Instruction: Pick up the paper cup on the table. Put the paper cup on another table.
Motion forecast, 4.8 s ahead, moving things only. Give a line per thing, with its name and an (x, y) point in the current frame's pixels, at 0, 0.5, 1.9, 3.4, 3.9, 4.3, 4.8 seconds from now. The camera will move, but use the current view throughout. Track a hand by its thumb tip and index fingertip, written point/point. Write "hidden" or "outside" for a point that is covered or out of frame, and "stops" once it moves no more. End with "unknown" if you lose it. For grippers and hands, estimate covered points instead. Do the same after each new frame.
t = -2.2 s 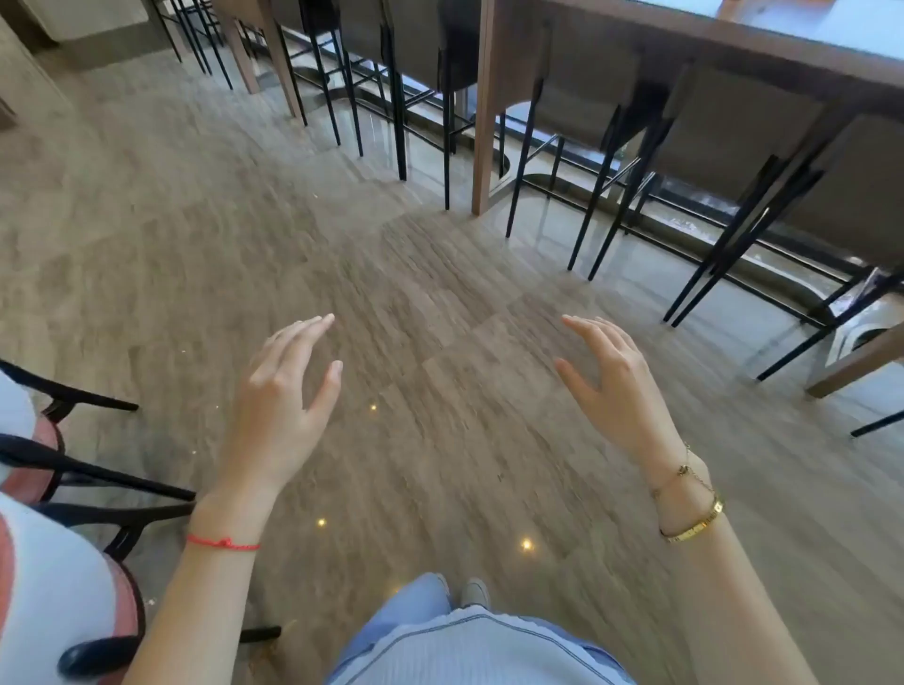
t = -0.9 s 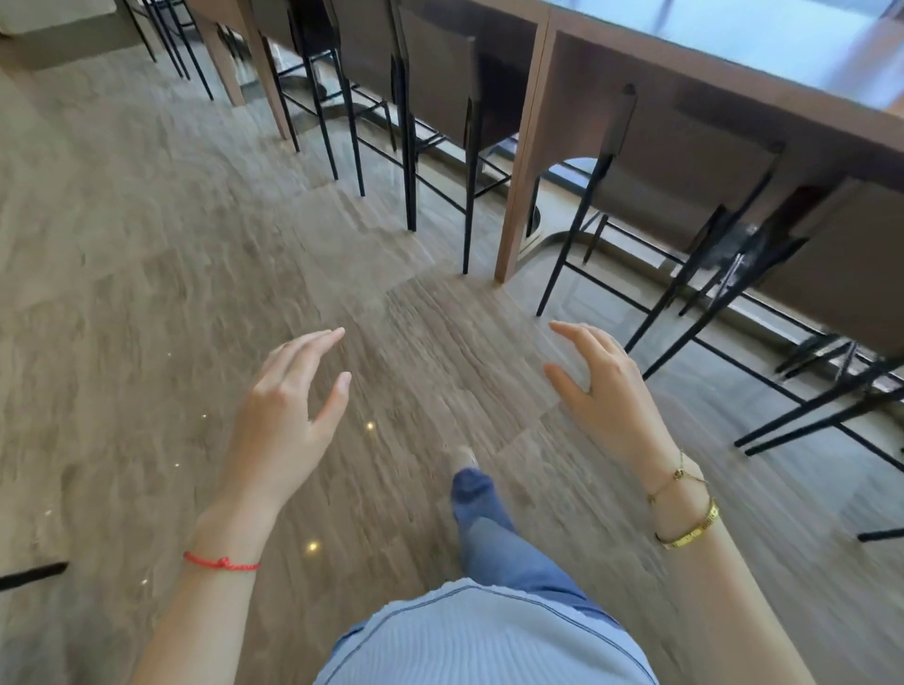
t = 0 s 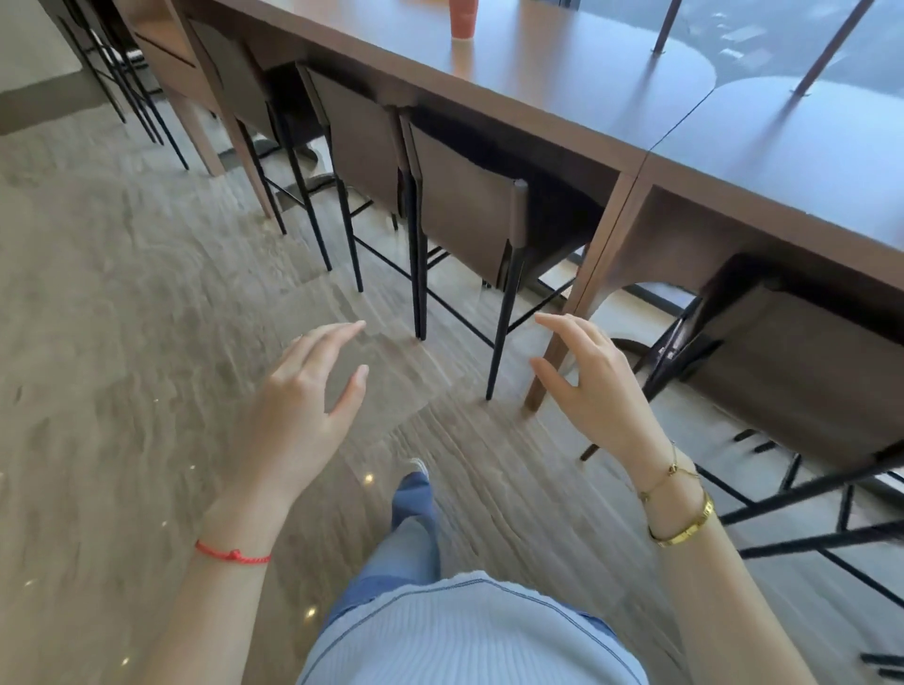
red paper cup: (463, 17) (463, 17) (462, 3) (616, 264) (795, 419) outside outside
left hand: (359, 370)/(359, 326) (367, 111)/(372, 86) (410, 46)/(413, 38) (569, 193)/(592, 195) (715, 282)/(744, 287) outside outside
right hand: (534, 360)/(539, 317) (481, 127)/(492, 101) (451, 10)/(473, 1) (581, 238)/(637, 263) (754, 380)/(829, 426) outside outside

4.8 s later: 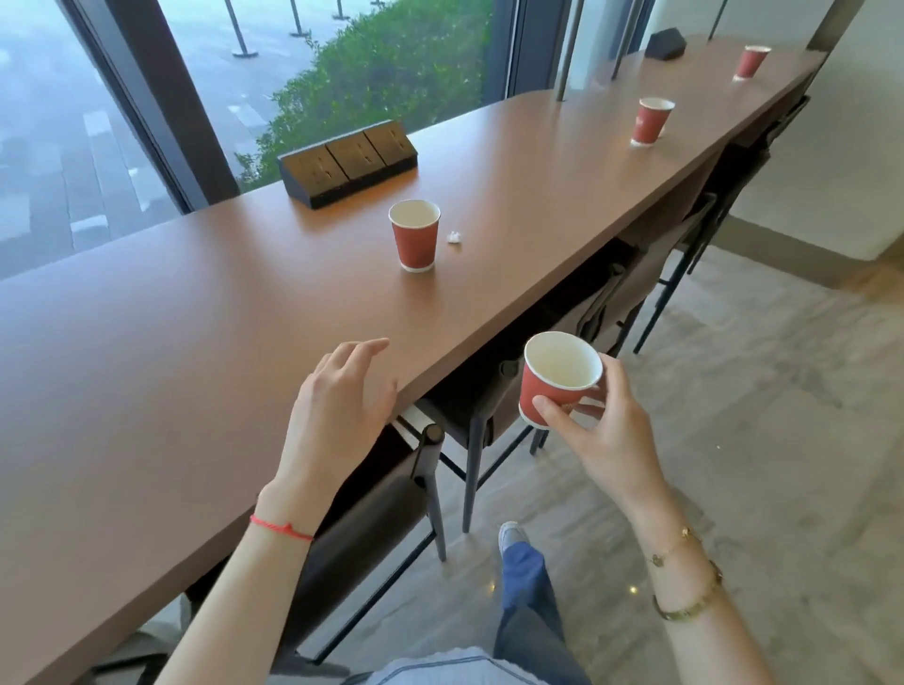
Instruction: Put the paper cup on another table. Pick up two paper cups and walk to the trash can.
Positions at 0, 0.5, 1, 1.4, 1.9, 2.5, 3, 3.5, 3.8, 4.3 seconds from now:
red paper cup: (558, 379) (529, 220) (516, 204) (521, 202) (527, 198) (501, 200) (493, 200) (491, 201) (534, 218) (681, 325)
red paper cup: (415, 234) (415, 234) (415, 234) (415, 234) (415, 234) (415, 234) (415, 234) (404, 223) (439, 238) (552, 311)
left hand: (390, 377)/(385, 343) (441, 253)/(367, 209) (438, 241)/(377, 196) (449, 223)/(404, 162) (457, 232)/(461, 229) (403, 193)/(407, 183) (432, 211)/(359, 187) (433, 230)/(364, 186) (471, 248)/(420, 207) (582, 339)/(555, 275)
right hand: (538, 406)/(576, 354) (522, 240)/(534, 205) (508, 224)/(520, 191) (513, 220)/(526, 189) (520, 216)/(533, 185) (497, 217)/(505, 186) (491, 216)/(496, 185) (489, 218)/(494, 187) (527, 236)/(536, 203) (667, 346)/(693, 315)

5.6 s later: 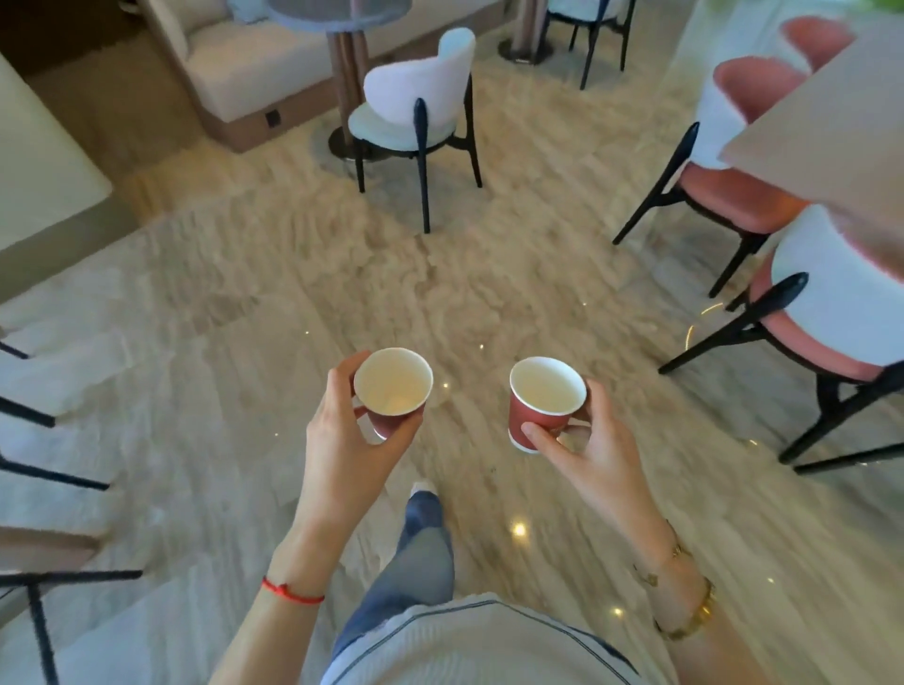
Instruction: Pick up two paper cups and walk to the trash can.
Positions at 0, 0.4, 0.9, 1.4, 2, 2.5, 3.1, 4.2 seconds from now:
red paper cup: (544, 401) (570, 229) (617, 136) (656, 36) outside outside outside outside
red paper cup: (393, 391) (470, 203) (527, 109) (581, 29) outside outside outside outside
left hand: (426, 419)/(377, 362) (489, 225)/(463, 176) (535, 127)/(525, 89) (589, 44)/(579, 13) outside outside outside outside
right hand: (523, 430)/(559, 385) (554, 243)/(585, 220) (598, 146)/(632, 127) (643, 43)/(669, 30) outside outside outside outside

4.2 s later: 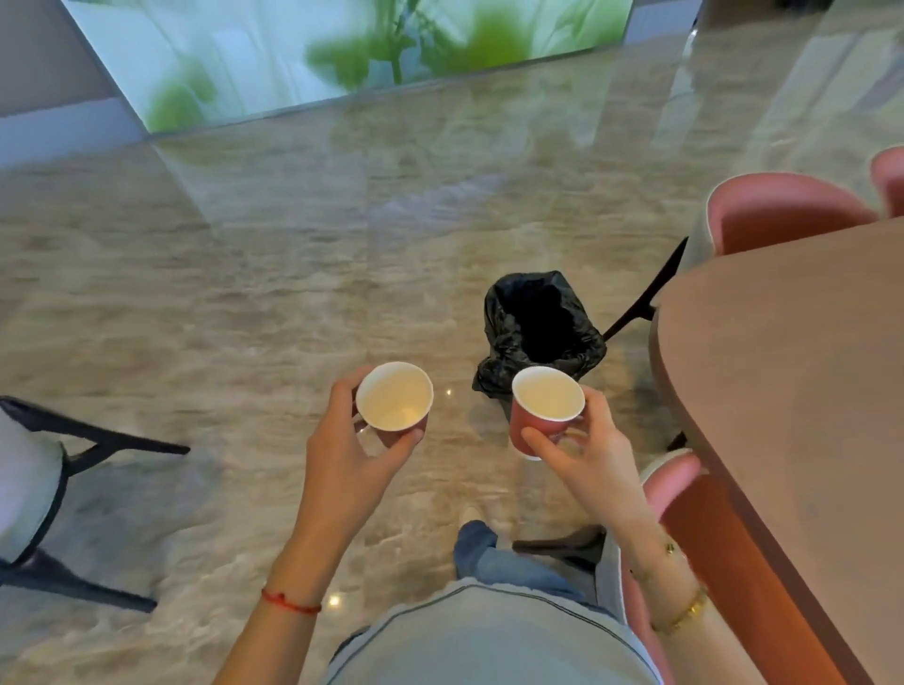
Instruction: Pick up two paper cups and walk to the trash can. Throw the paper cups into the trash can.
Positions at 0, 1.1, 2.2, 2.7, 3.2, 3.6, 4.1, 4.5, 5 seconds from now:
red paper cup: (544, 410) (565, 234) hidden hidden hidden hidden hidden hidden hidden
red paper cup: (394, 403) (519, 197) hidden hidden hidden hidden hidden hidden hidden
left hand: (423, 435)/(383, 372) (522, 211)/(523, 183) (549, 188)/(557, 184) (549, 183)/(561, 178) (516, 217)/(535, 216) (519, 290)/(542, 297) (540, 565)/(575, 604) outside unknown
right hand: (528, 439)/(563, 391) (549, 236)/(580, 235) (603, 228)/(624, 225) (604, 237)/(632, 235) (521, 290)/(553, 300) (462, 386)/(488, 412) outside outside unknown

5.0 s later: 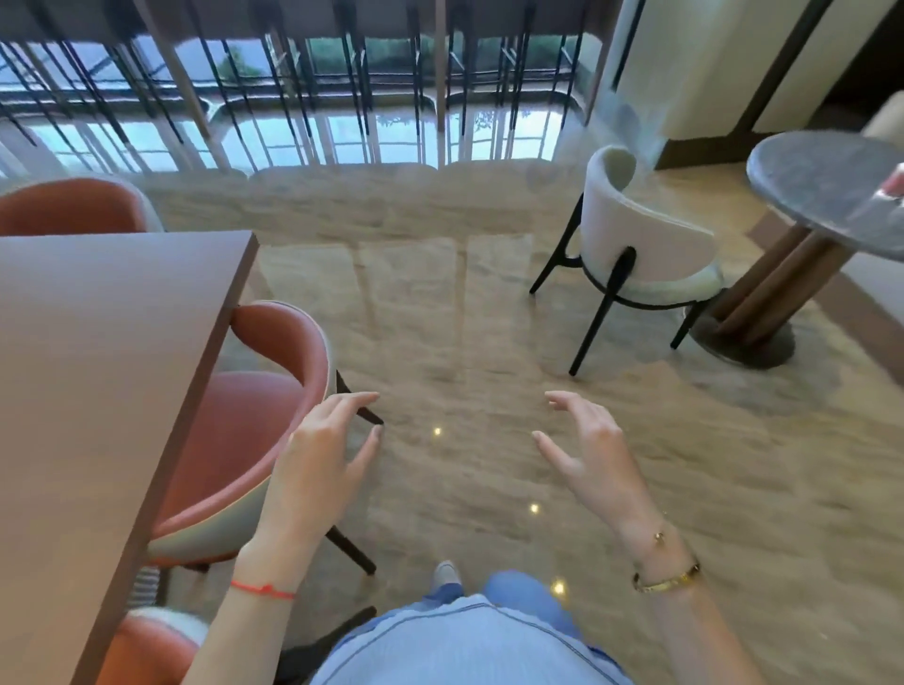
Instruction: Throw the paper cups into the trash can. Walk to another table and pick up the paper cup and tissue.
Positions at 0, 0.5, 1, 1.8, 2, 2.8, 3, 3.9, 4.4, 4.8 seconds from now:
left hand: (377, 433)/(376, 398) (376, 257)/(377, 239) (365, 137)/(362, 125) (352, 36)/(352, 27) (359, 31)/(359, 23) outside outside outside outside outside
right hand: (534, 438)/(545, 400) (489, 268)/(497, 250) (449, 135)/(453, 123) (418, 58)/(422, 50) (419, 50)/(423, 44) outside outside outside outside outside

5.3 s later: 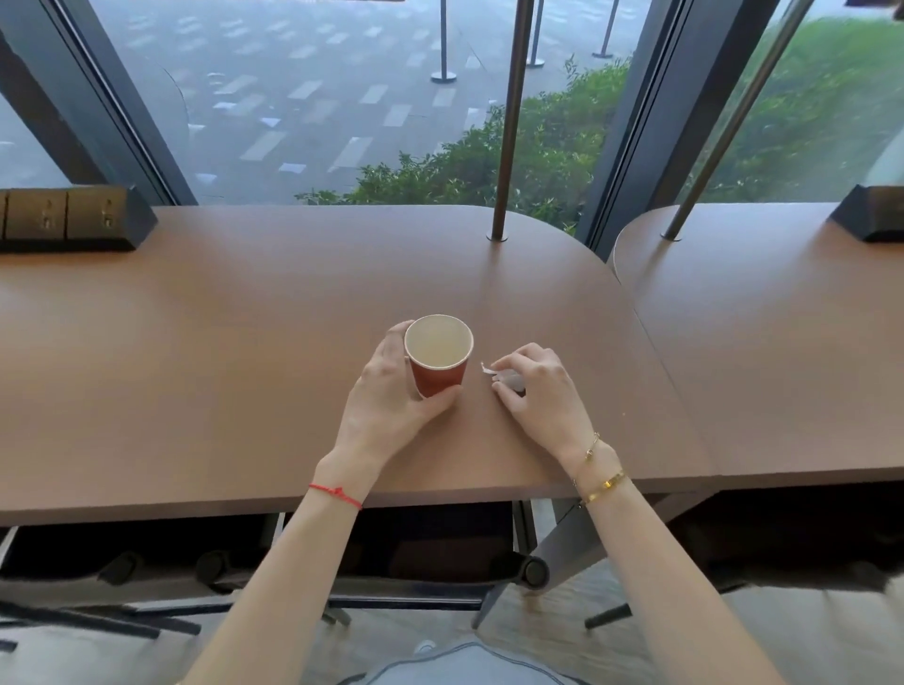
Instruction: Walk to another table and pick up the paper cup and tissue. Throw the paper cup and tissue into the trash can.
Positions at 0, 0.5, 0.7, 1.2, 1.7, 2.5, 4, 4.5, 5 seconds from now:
red paper cup: (438, 354) (447, 370) (452, 413) (510, 543) outside hidden hidden hidden hidden
larger crumpled white tissue: (506, 379) (551, 400) (584, 439) (682, 622) outside hidden hidden hidden hidden
left hand: (461, 388)/(420, 325) (475, 406)/(433, 347) (483, 459)/(442, 392) (528, 622)/(505, 523) outside unknown
right hand: (500, 383)/(495, 370) (541, 400)/(539, 389) (574, 445)/(573, 427) (666, 625)/(674, 599) outside unknown

